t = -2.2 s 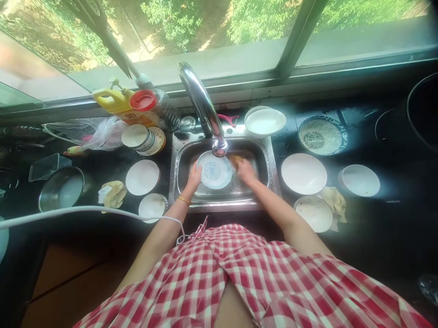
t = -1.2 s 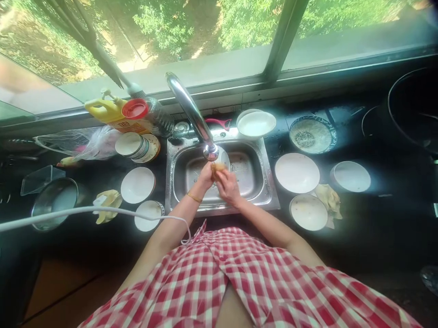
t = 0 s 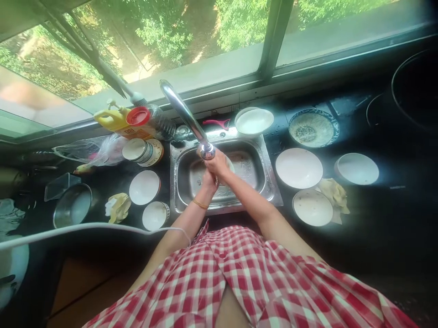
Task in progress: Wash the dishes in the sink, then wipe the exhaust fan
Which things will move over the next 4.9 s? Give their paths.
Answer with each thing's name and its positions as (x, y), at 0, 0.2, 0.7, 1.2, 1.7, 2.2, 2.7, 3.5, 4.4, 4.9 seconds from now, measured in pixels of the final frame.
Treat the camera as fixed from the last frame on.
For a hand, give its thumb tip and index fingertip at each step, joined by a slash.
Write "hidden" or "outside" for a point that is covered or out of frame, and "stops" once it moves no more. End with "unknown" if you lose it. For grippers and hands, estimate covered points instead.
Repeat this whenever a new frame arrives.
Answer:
blue-patterned white bowl: (222, 168) (221, 168) (217, 172) (214, 168) (211, 164) (215, 167) (215, 175) (218, 170) (216, 166) (219, 168)
yellow-brown scrubbing cloth: (205, 159) (197, 161) (237, 164) (199, 168) (226, 165) (204, 160) (202, 153) (231, 161) (232, 181) (232, 191)
left hand: (208, 162)/(217, 158) (201, 163)/(211, 156) (199, 166)/(210, 163) unknown
right hand: (203, 157)/(202, 152) (200, 169)/(197, 162) (227, 150)/(225, 148) (204, 170)/(199, 164) (226, 170)/(226, 159) (211, 170)/(208, 163) (211, 159)/(206, 153) (228, 165)/(223, 159) unknown

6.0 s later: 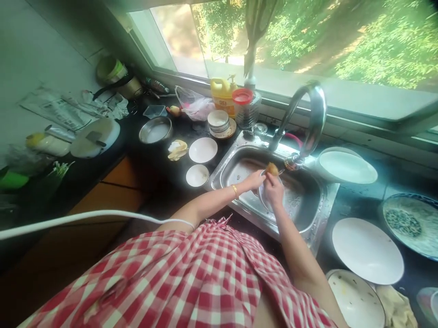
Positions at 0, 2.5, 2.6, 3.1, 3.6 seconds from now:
blue-patterned white bowl: (268, 192) (176, 154) stops
yellow-brown scrubbing cloth: (272, 169) (281, 202) (280, 202) (294, 197) (296, 195)
stack of small bowls on a plate: (221, 126) (229, 132) (231, 135) (266, 189) (269, 197)
small white rice bowl: (218, 118) (225, 122) (228, 126) (265, 182) (271, 192)
right hand: (268, 183)/(264, 177) (276, 211)/(277, 206) (277, 210)/(277, 205) (290, 206)/(290, 200) (292, 205)/(291, 198)

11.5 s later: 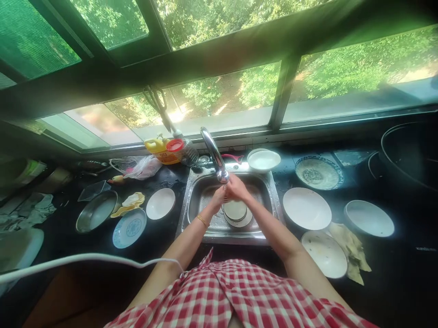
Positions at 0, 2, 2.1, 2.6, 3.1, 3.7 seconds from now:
left hand: (231, 187)/(232, 186) (216, 179)/(220, 177) (216, 178)/(220, 176) (221, 187)/(223, 186) (218, 185)/(219, 184) (216, 185)/(219, 183)

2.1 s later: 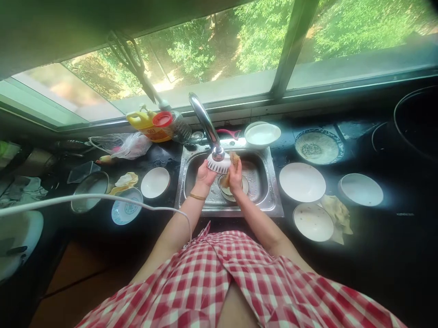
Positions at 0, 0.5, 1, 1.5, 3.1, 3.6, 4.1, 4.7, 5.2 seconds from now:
yellow-brown scrubbing cloth: (231, 168) (233, 167) (231, 164) hidden (223, 190) (231, 187) (240, 185) (227, 188) (228, 189)
small white bowl with dark stripes: (219, 163) (219, 170) (220, 172) (218, 172) (228, 166) (234, 169) (224, 171) (220, 172) (219, 174)
left hand: (211, 156)/(214, 154) (216, 166)/(218, 164) (212, 164)/(214, 163) (211, 163)/(213, 161) (224, 171)/(218, 161) (234, 165)/(231, 164) (222, 178)/(218, 164) (226, 170)/(225, 165) (226, 170)/(225, 169)
right hand: (231, 164)/(233, 155) (230, 163)/(230, 153) (231, 171)/(222, 165) (232, 171)/(222, 170) (225, 168)/(221, 174) (240, 170)/(236, 163) (231, 167)/(233, 167) (220, 173)/(219, 177) (218, 172)/(218, 176)

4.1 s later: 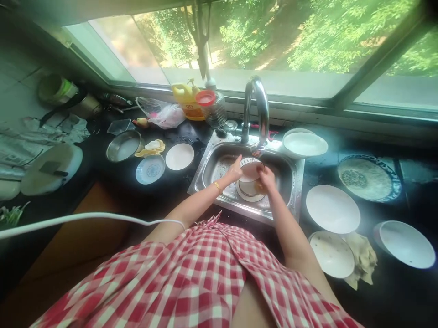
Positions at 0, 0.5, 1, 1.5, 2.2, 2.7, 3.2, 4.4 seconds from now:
yellow-brown scrubbing cloth: (259, 186) (246, 185) (247, 186) (248, 184) (251, 188) (255, 190) (245, 187) (245, 180)
small white bowl with dark stripes: (250, 168) (248, 167) (246, 169) (224, 167) (178, 185) (176, 180) stops
small white rice bowl: (248, 187) (248, 187) (248, 187) (248, 187) (245, 182) (247, 177) (242, 172) (248, 165)
wide shallow white bowl: (179, 157) (179, 157) (179, 157) (179, 157) (179, 157) (182, 151) (183, 146) (183, 146)
left hand: (244, 173)/(243, 159) (252, 167)/(251, 162) (252, 167)/(249, 165) (223, 163)/(218, 155) (178, 176)/(179, 179) (182, 160)/(185, 167) (238, 172)/(240, 159) (246, 159)/(247, 161)
right hand: (257, 166)/(258, 167) (244, 168)/(241, 171) (243, 166)/(240, 170) (247, 191)/(249, 183) (246, 182)/(248, 182) (247, 171)/(255, 176) (247, 163)/(245, 168) (239, 164)/(236, 166)

